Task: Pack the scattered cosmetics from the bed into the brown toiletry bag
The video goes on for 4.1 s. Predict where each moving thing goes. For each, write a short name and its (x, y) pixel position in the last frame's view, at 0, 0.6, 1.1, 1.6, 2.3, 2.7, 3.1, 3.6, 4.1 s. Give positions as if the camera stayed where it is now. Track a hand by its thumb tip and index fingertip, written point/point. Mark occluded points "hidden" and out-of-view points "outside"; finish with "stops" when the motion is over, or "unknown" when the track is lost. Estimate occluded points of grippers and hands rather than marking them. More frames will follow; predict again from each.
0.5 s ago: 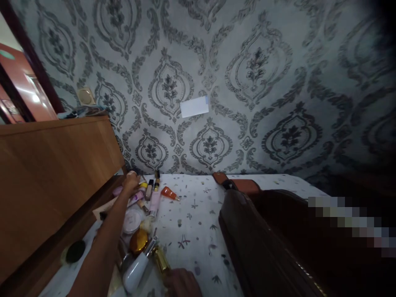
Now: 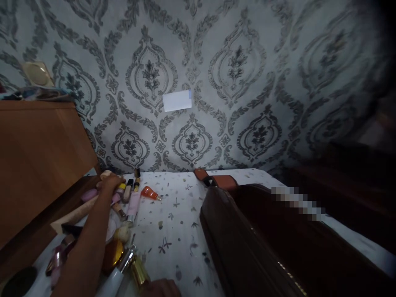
square gold compact with glittery lid: hidden (118, 163) (182, 285) outside outside outside outside outside outside
left hand: (129, 174)/(116, 177) (116, 160)/(120, 162) (160, 268)/(173, 233) outside/(175, 253) outside/(187, 279) outside/(188, 278) outside/(182, 269) (164, 288)/(171, 272) (156, 281)/(175, 278)

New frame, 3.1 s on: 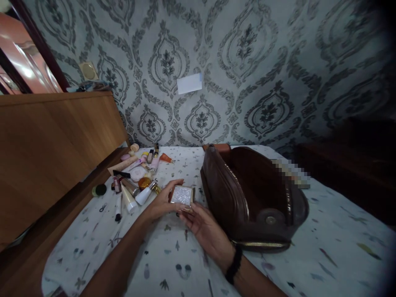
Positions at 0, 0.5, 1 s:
left hand: (186, 206)/(185, 182) (175, 183)/(179, 185) (171, 178)/(181, 186)
right hand: (191, 204)/(188, 201) (185, 210)/(184, 200) (185, 209)/(183, 199)

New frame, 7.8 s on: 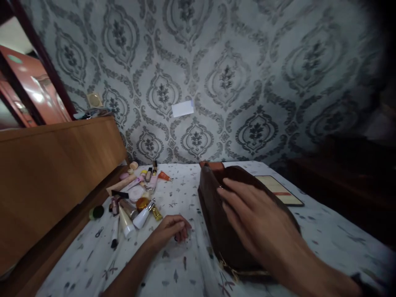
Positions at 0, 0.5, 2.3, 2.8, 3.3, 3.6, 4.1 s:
left hand: (186, 222)/(191, 230) (165, 197)/(170, 201) (164, 176)/(161, 174) (159, 173)/(156, 171) (162, 167)/(159, 163) (159, 165)/(157, 163) (149, 163)/(146, 162)
right hand: (228, 206)/(218, 193) (167, 234)/(161, 221) unknown

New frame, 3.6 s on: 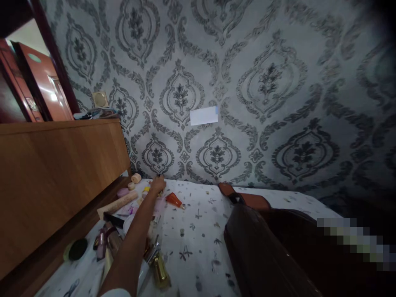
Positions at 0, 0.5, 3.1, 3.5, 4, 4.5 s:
peach jar with navy lid: (136, 178) (136, 178) (151, 192) (162, 233) (166, 257) (166, 265)
left hand: (165, 182)/(162, 179) (153, 178)/(149, 175) (151, 196)/(147, 185) (162, 250)/(152, 223) (171, 274)/(154, 237) (174, 282)/(156, 238)
right hand: (213, 179)/(214, 186) (214, 183)/(221, 183) outside (179, 267)/(176, 242) (178, 276)/(175, 246) (179, 278)/(174, 253)

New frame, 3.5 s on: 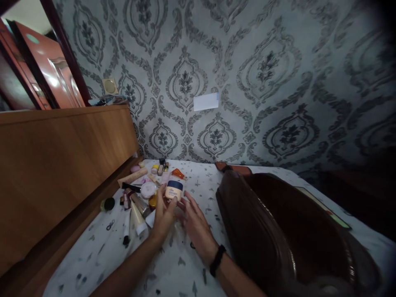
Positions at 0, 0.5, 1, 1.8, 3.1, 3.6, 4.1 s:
peach jar with navy lid: (174, 189) (177, 203) (178, 207) (182, 209) (243, 257) hidden outside
left hand: (175, 196)/(166, 184) (181, 210)/(168, 192) (184, 213)/(170, 192) (182, 215)/(174, 194) (201, 235)/(200, 212) (285, 285)/(300, 274) (290, 282)/(311, 282)
right hand: (187, 203)/(184, 193) (186, 208)/(183, 197) (187, 209)/(183, 200) (182, 215)/(180, 201) (218, 275)/(215, 216) (369, 284)/(326, 224) outside/(353, 208)

